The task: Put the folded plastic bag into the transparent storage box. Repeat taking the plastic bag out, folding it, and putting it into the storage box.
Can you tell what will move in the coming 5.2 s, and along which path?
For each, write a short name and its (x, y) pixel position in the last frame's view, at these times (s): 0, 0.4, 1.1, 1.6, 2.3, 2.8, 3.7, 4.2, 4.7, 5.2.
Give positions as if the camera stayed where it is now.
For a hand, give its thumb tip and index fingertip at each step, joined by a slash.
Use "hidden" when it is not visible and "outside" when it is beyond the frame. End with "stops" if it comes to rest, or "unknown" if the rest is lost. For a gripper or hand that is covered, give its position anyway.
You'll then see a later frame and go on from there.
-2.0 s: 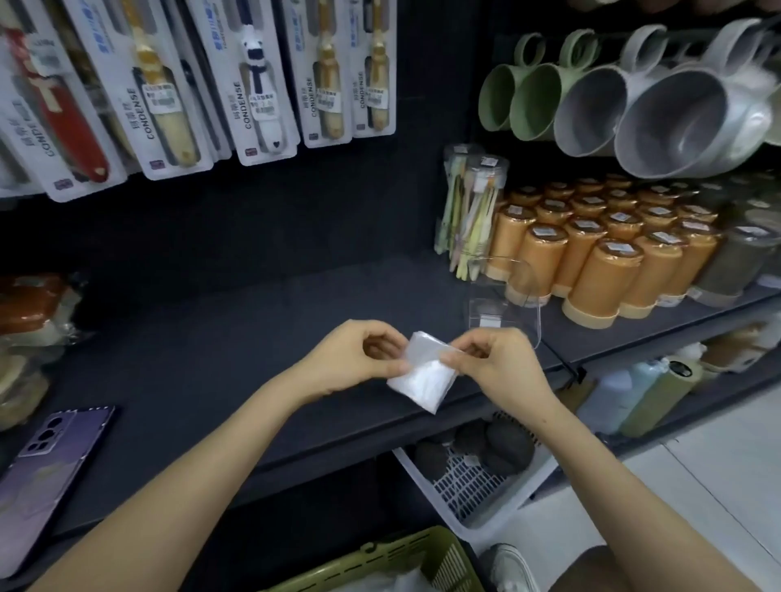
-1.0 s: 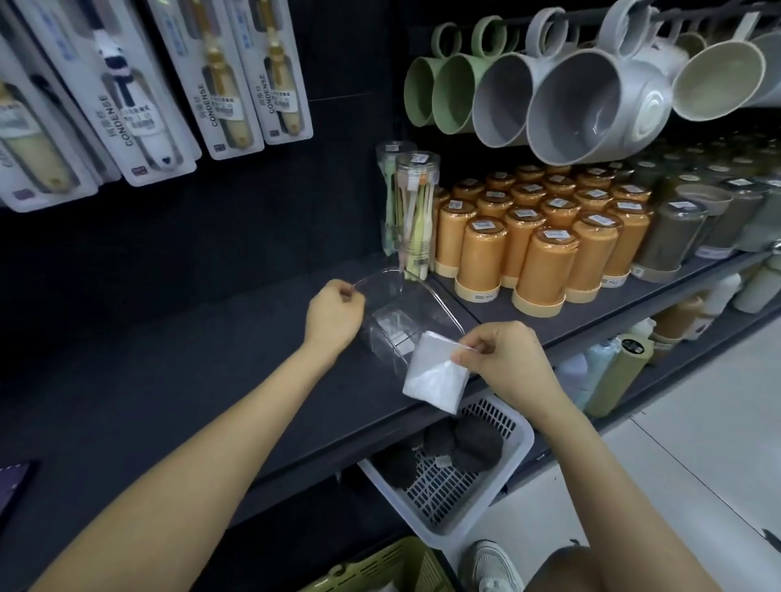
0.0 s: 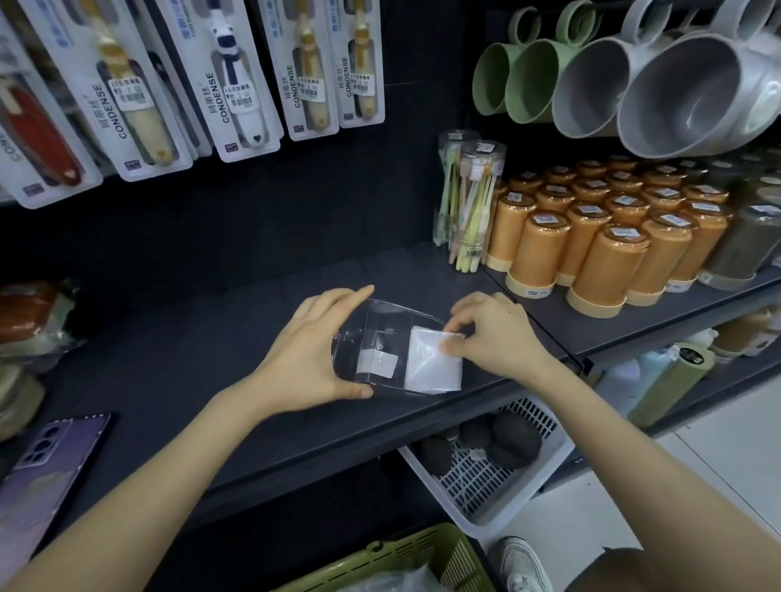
folded white plastic bag: (433, 361) (412, 383) (399, 392) (400, 381) (396, 360) (388, 364) stops
transparent storage box: (397, 349) (370, 376) (347, 391) (355, 376) (362, 338) (352, 338) stops
left hand: (376, 392)/(376, 281) (357, 429)/(351, 313) (347, 441)/(336, 321) (350, 419)/(340, 303) (348, 349)/(330, 263) (209, 515)/(205, 468) (227, 567)/(222, 521) (166, 532)/(168, 557) outside/(150, 535) (168, 552)/(185, 533)
right hand: (443, 337)/(438, 337) (420, 376)/(417, 366) (397, 437)/(404, 389) (392, 392)/(397, 351) (454, 461)/(458, 460) outside outside/(231, 516) (274, 508)/(266, 534) (285, 483)/(317, 521) (231, 529)/(242, 444)

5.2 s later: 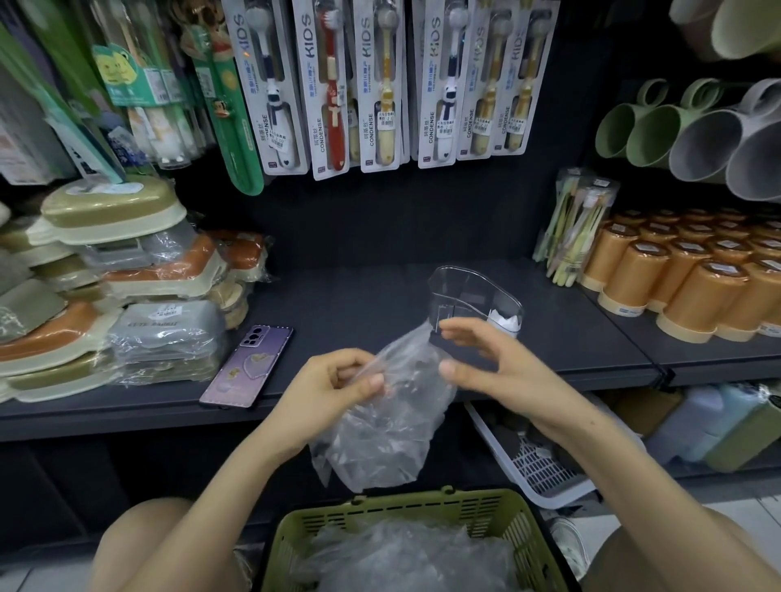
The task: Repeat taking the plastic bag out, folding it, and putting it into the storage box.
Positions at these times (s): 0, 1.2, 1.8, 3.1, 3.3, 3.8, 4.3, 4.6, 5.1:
thin translucent plastic bag: (388, 415) (366, 450) (395, 438) (370, 433) (382, 441) (370, 414) (364, 394) (360, 380) (349, 358)
left hand: (387, 379)/(389, 377) (346, 344)/(346, 340) (327, 356)/(322, 345) (351, 383)/(340, 401) (356, 400)/(338, 398) (398, 332)/(393, 344) (369, 308)/(364, 324) (355, 305)/(358, 311) (305, 284)/(308, 285)
right hand: (436, 365)/(430, 333) (402, 393)/(399, 347) (392, 381)/(380, 374) (383, 398)/(383, 404) (408, 366)/(414, 391) (402, 312)/(395, 332) (441, 316)/(437, 307) (448, 291)/(437, 280) (437, 307)/(449, 317)

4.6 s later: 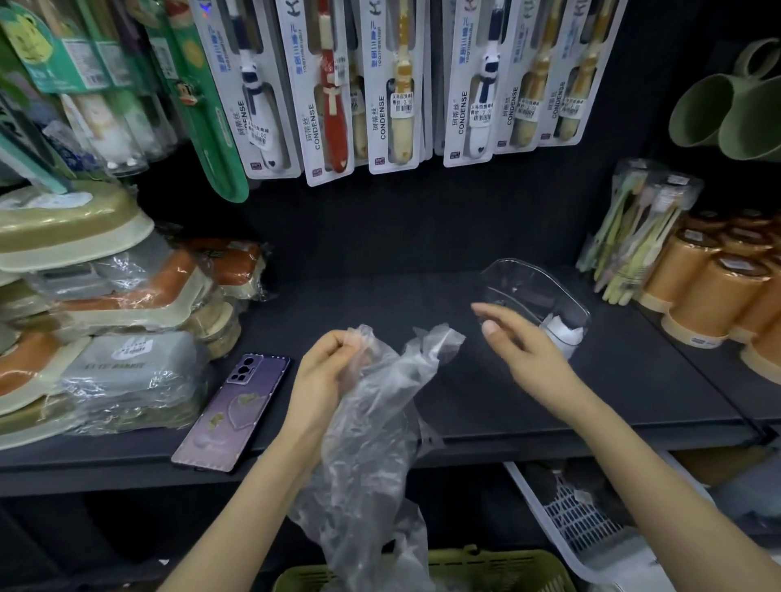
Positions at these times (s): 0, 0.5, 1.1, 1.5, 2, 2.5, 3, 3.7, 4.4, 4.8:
thin translucent plastic bag: (366, 446) (352, 420) (404, 390) (406, 368) (418, 365) (405, 388) (396, 400) (398, 409) (405, 407) (410, 408)
left hand: (361, 343)/(364, 354) (299, 315)/(303, 317) (307, 302)/(315, 317) (327, 321)/(327, 345) (321, 396)/(325, 395) (285, 409)/(274, 398) (331, 417)/(338, 402) (342, 349)/(338, 347) (350, 344)/(343, 337) (353, 350)/(343, 344)
right hand: (479, 324)/(466, 308) (468, 358)/(484, 370) (528, 291)/(541, 269) (471, 412)/(471, 407) (481, 415)/(484, 417) (543, 419)/(528, 388) (461, 380)/(461, 396) (467, 350)/(464, 338) (496, 333)/(488, 329) (502, 349)/(496, 333)

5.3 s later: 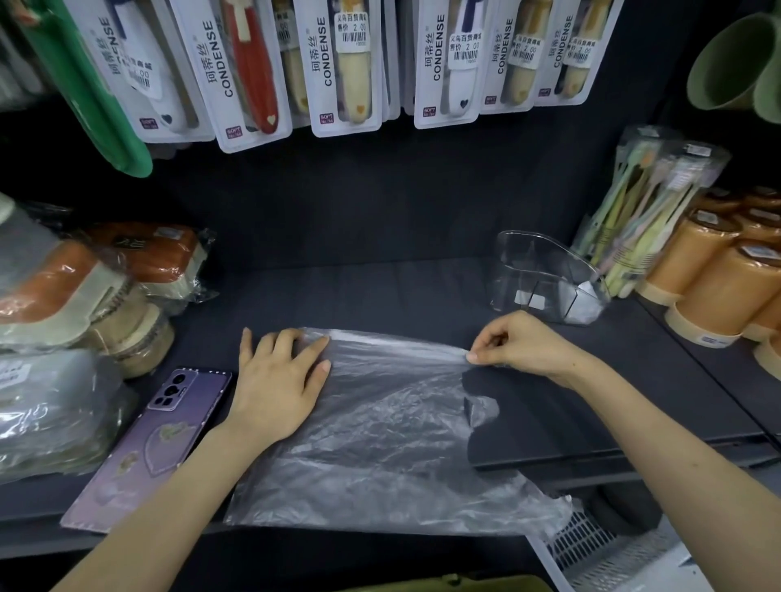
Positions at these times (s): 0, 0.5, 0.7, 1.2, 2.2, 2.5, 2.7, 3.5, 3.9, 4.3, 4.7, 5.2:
thin translucent plastic bag: (381, 437) (383, 441) (381, 440) (372, 436) (373, 413) (371, 414) (370, 432) (377, 384) (378, 383) (380, 382) (398, 378) (384, 379)
left hand: (324, 366)/(314, 356) (330, 358)/(321, 358) (331, 368)/(322, 355) (336, 348)/(329, 320) (316, 474)/(318, 386) (323, 443)/(318, 392) (276, 488)/(305, 463) (294, 361)/(294, 393) (288, 360)/(287, 391) (285, 355)/(277, 360) (352, 385)/(344, 334) (351, 395)/(338, 331)
right hand: (462, 360)/(473, 361) (499, 364)/(490, 332) (515, 367)/(496, 326) (364, 350)/(370, 318) (442, 456)/(452, 426) (421, 529)/(415, 465) (424, 495)/(432, 505) (437, 355)/(431, 376) (424, 361)/(431, 367) (417, 362)/(434, 371) (420, 352)/(427, 359) (378, 357)/(386, 343)

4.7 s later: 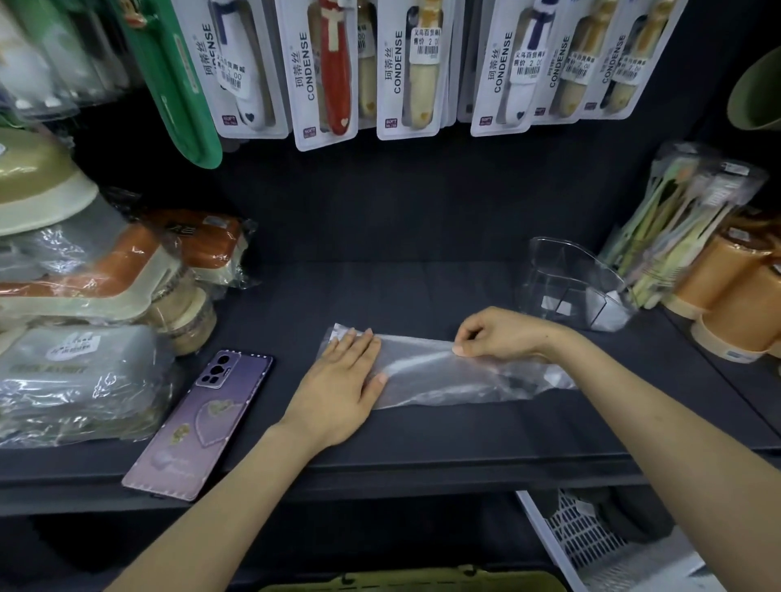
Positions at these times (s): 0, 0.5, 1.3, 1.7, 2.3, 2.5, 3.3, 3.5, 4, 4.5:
thin translucent plastic bag: (430, 372) (417, 372) (430, 377) (435, 374) (443, 403) (438, 398) stops
left hand: (391, 375)/(377, 327) (391, 383)/(372, 324) (392, 377)/(367, 327) (386, 367)/(354, 312) (362, 390)/(360, 407) (360, 382)/(358, 396) (406, 389)/(398, 352) (408, 395)/(396, 353) stops
right hand: (450, 349)/(457, 356) (413, 350)/(417, 338) (464, 390)/(457, 345) (458, 403)/(461, 412) (488, 394)/(489, 411) (469, 383)/(474, 386) (463, 389)/(472, 399) (466, 383)/(474, 388) (485, 417)/(479, 360) (460, 388)/(452, 352)

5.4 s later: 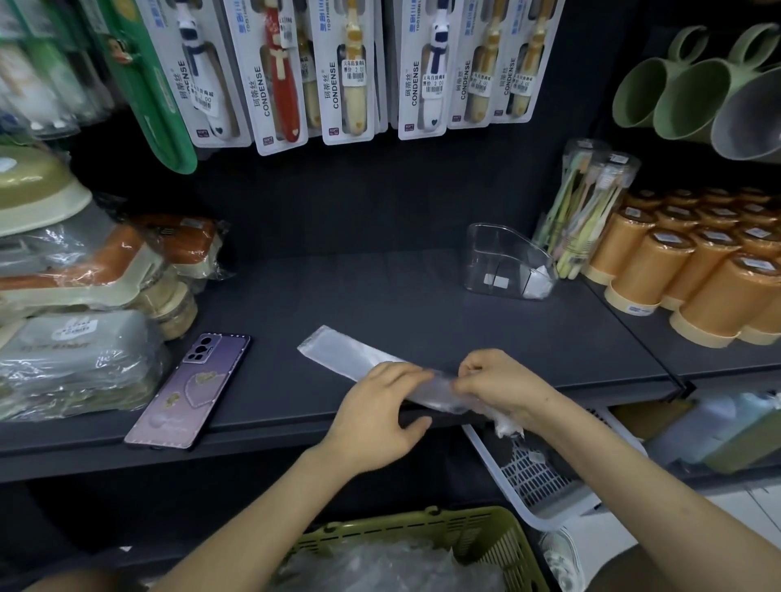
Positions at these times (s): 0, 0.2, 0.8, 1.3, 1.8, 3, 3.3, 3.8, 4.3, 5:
thin translucent plastic bag: (409, 378) (410, 375) (369, 330) (365, 352) (364, 360) (393, 352) (392, 351) (396, 354) (391, 355) (386, 375)
left hand: (429, 414)/(433, 371) (424, 382)/(429, 362) (381, 343)/(391, 342) (359, 332)/(361, 329) (323, 305)/(326, 291) (377, 346)/(376, 318) (377, 348)/(376, 318) (393, 342)/(396, 316) (362, 347)/(369, 318) (381, 366)/(392, 359)
right hand: (457, 388)/(465, 385) (442, 367)/(448, 370) (394, 339)/(393, 348) (396, 369)/(398, 377) (400, 373)/(403, 383) (428, 368)/(415, 357) (397, 359)/(404, 341) (412, 368)/(403, 335) (440, 346)/(445, 347) (429, 338)/(435, 337)

